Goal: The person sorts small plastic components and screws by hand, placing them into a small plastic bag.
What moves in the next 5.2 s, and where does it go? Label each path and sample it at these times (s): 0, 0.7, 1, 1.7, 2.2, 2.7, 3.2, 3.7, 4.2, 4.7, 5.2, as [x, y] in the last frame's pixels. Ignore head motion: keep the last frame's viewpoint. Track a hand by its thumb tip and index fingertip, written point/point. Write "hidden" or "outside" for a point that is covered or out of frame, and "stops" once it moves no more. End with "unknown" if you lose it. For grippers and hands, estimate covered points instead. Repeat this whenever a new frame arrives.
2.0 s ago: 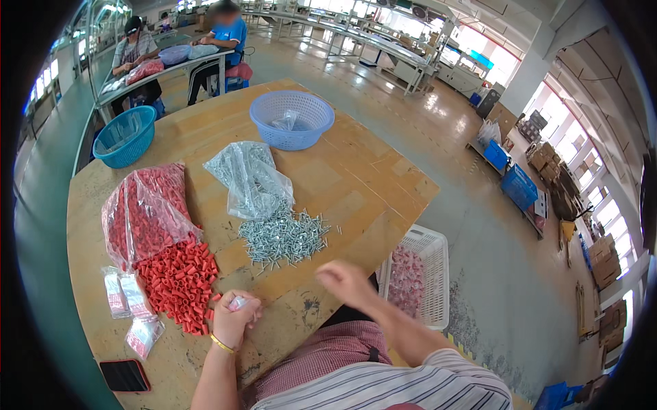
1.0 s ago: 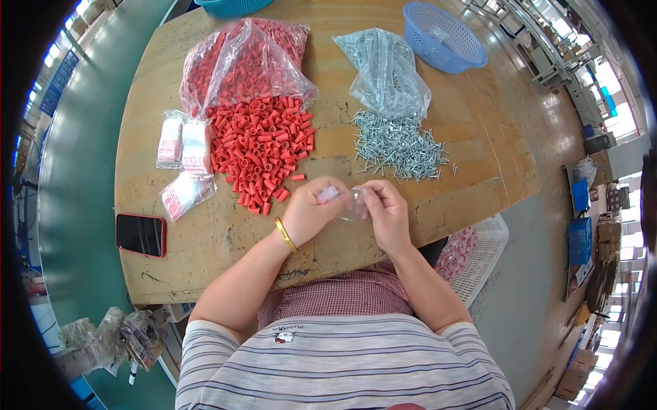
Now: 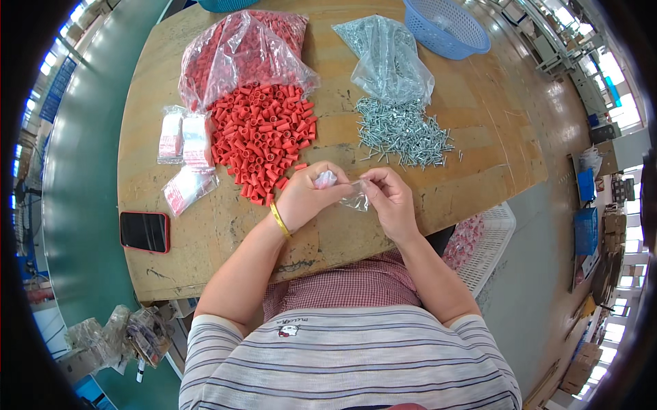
bunch of small zip bags: [325, 179] [331, 190] [332, 189] [330, 186] [334, 193] [339, 193] [338, 193] [344, 198] stops
small clear zip bag: [355, 197] [354, 183] [354, 179] [352, 176] [354, 177] [355, 177] [358, 178] [361, 183] [360, 182] [360, 188] [366, 189]
small silver screw: hidden hidden hidden hidden hidden hidden hidden hidden [368, 142] [355, 179] hidden
left hand: [348, 188]/[342, 184] [345, 190]/[336, 185] [349, 193]/[338, 188] [352, 194]/[338, 189] [350, 191]/[346, 183] [342, 193]/[348, 181] [345, 195]/[346, 184] [351, 199]/[349, 193] [353, 198]/[350, 191] [349, 198]/[350, 190] [354, 202]/[353, 195]
right hand: [365, 186]/[363, 181] [359, 190]/[364, 185] [357, 190]/[362, 185] [360, 191]/[360, 184] [360, 192]/[363, 190] [362, 195]/[366, 191] [373, 182]/[373, 180] [382, 153]/[382, 151] [380, 147]/[381, 144] [372, 185]/[369, 177] [368, 160]/[361, 154]

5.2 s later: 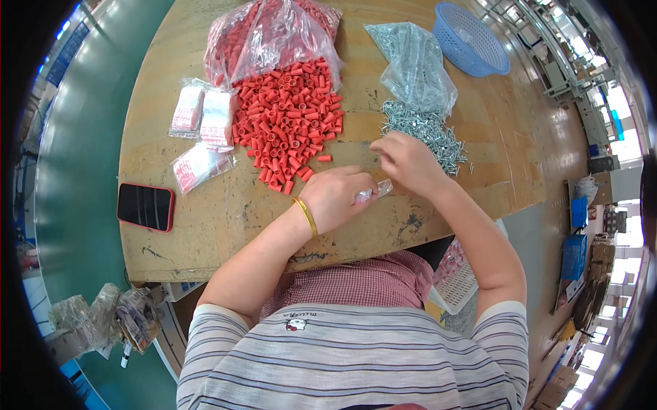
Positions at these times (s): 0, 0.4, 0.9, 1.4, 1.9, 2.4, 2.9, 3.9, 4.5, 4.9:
bunch of small zip bags: [363, 196] [356, 185] [364, 196] [358, 188] [357, 187] [353, 181] [344, 169] [356, 179] [354, 181] [348, 174]
small clear zip bag: [384, 188] [374, 176] [383, 188] [378, 181] [374, 187] [378, 178] [376, 178] hidden hidden hidden
red plastic cap: hidden hidden hidden [342, 119] [356, 148] [372, 182] [374, 184] hidden hidden hidden
small silver screw: [374, 152] [368, 166] hidden hidden hidden hidden hidden hidden hidden hidden
left hand: [371, 199]/[371, 192] [364, 188]/[363, 181] [368, 199]/[372, 193] [365, 193]/[367, 187] [365, 189]/[368, 181] [364, 185]/[369, 176] [368, 175]/[367, 171] [366, 179]/[371, 169] [376, 196]/[368, 183] [372, 184]/[370, 182]
right hand: [387, 160]/[381, 153] [385, 168]/[380, 162] [346, 135]/[335, 122] [348, 126]/[347, 120] [390, 179]/[381, 167] [394, 173]/[390, 163] [393, 171]/[391, 173] [492, 242]/[492, 242] [380, 183]/[376, 187] [388, 180]/[386, 180]

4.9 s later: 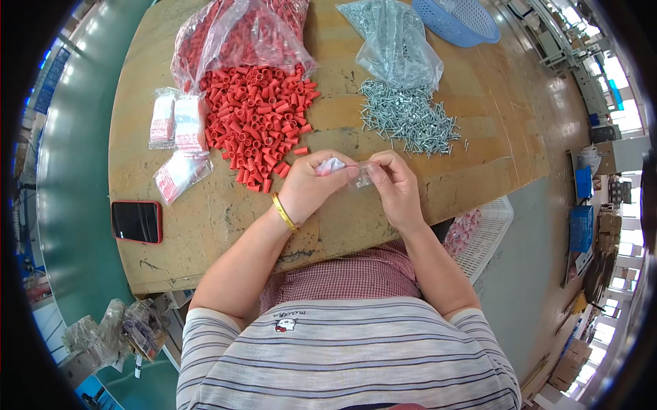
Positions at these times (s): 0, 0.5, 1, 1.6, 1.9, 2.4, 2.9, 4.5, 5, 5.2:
bunch of small zip bags: [330, 166] [328, 166] [324, 164] [336, 174] [337, 174] [343, 175] [347, 193] [350, 187] stops
small clear zip bag: [360, 175] [363, 176] [358, 161] [358, 163] [357, 160] [356, 165] [362, 163] [364, 171] [369, 172] [369, 173]
left hand: [356, 173]/[354, 171] [355, 176]/[353, 171] [348, 172]/[341, 166] [353, 180]/[343, 173] [354, 177]/[349, 168] [348, 178]/[348, 165] [343, 190]/[356, 176] [350, 183]/[353, 176] stops
right hand: [373, 167]/[372, 168] [370, 172]/[368, 170] [371, 169]/[378, 162] [367, 172]/[368, 168] [365, 174]/[368, 173] [363, 182]/[368, 179] [373, 174]/[374, 175] [374, 162]/[372, 158] [387, 136]/[386, 129] [381, 130]/[384, 129]

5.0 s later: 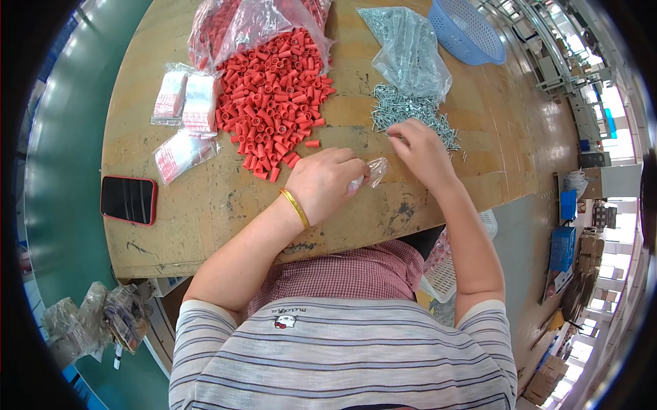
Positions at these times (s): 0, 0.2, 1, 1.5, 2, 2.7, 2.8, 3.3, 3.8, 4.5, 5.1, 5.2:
bunch of small zip bags: [355, 184] [355, 183] [352, 180] [357, 195] [350, 184] [345, 175] [345, 177] [350, 178] [336, 154] [323, 165] [338, 170] [337, 172]
small clear zip bag: [377, 171] [377, 171] [371, 170] [377, 190] [371, 183] [364, 170] [366, 166] [370, 168] [370, 166] [351, 178] hidden hidden
red plastic cap: hidden hidden hidden hidden [348, 131] [364, 158] [365, 161] [366, 168] [365, 170] [348, 183] hidden hidden
red plastic cap: hidden hidden hidden hidden hidden [380, 158] [385, 153] [373, 168] [374, 175] [353, 186] hidden hidden
left hand: [356, 182]/[363, 175] [357, 182]/[361, 175] [353, 183]/[360, 173] [361, 195]/[365, 189] [357, 187]/[358, 178] [349, 174]/[354, 166] [348, 174]/[354, 166] [353, 177]/[360, 168] [357, 160]/[359, 150] [346, 173]/[344, 171] [358, 176]/[361, 171] [358, 178]/[360, 172]
right hand: [395, 139]/[394, 132] [388, 133]/[391, 132] [376, 138]/[376, 132] [331, 127]/[325, 119] [360, 138]/[356, 129] [374, 164]/[372, 153] [378, 161]/[376, 148] [385, 160]/[375, 144] [386, 163]/[383, 162] [362, 171]/[361, 173] [496, 237]/[496, 237] [491, 232]/[492, 231]

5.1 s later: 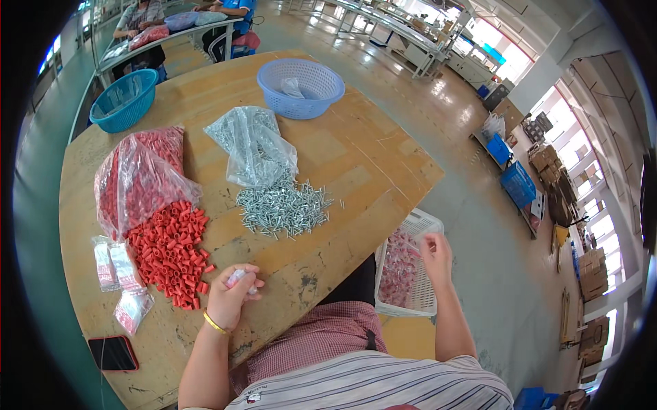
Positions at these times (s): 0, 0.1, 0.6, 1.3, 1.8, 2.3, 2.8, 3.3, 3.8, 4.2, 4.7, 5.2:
bunch of small zip bags: [238, 279] [239, 280] [234, 271] [224, 265] [228, 270] [231, 270] [227, 267] [230, 269] [230, 275] [232, 275] stops
small clear zip bag: hidden hidden hidden hidden [259, 275] [260, 278] [253, 266] [265, 271] [247, 272] stops
left hand: [255, 275]/[257, 270] [257, 277]/[257, 270] [254, 263]/[248, 265] [244, 269]/[239, 270] [247, 264]/[247, 265] [250, 262]/[245, 265] [248, 264]/[242, 266] [247, 270]/[248, 266] [245, 273]/[237, 271] [248, 273]/[241, 270] [242, 270]/[236, 265] [247, 271]/[240, 267]
right hand: [422, 242]/[422, 241] [414, 241]/[415, 240] [253, 280]/[249, 271] [245, 262]/[245, 257] [258, 256]/[260, 256] [258, 258]/[259, 259] [254, 257]/[251, 257] [257, 258]/[256, 257] [250, 265]/[253, 262] [253, 264]/[255, 263] stops

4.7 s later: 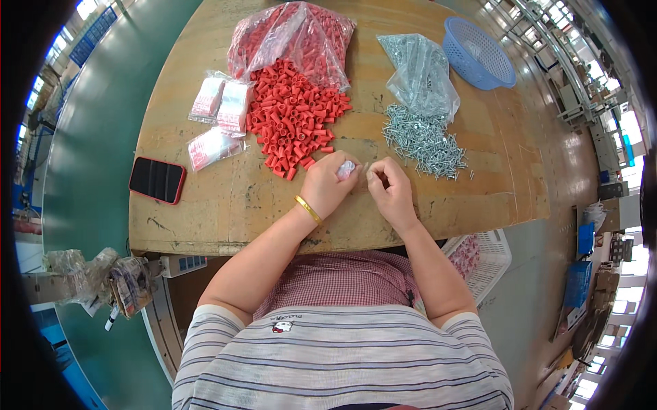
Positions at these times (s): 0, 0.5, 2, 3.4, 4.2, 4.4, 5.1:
bunch of small zip bags: [346, 169] [348, 174] [340, 181] [344, 192] stops
small clear zip bag: [365, 169] [364, 174] [359, 177] [362, 182] [364, 186] [362, 191] [365, 186]
red plastic cap: hidden hidden [355, 142] [362, 179] [364, 184] stops
left hand: [357, 171]/[353, 164] [361, 175]/[357, 168] [344, 183]/[341, 176] [345, 192]/[348, 183] [346, 197]/[353, 184] stops
right hand: [368, 178]/[373, 177] [371, 176]/[374, 174] [361, 154]/[357, 140] [395, 138]/[396, 130] [376, 169]/[375, 164] [372, 180]/[371, 175] [390, 148]/[390, 145]

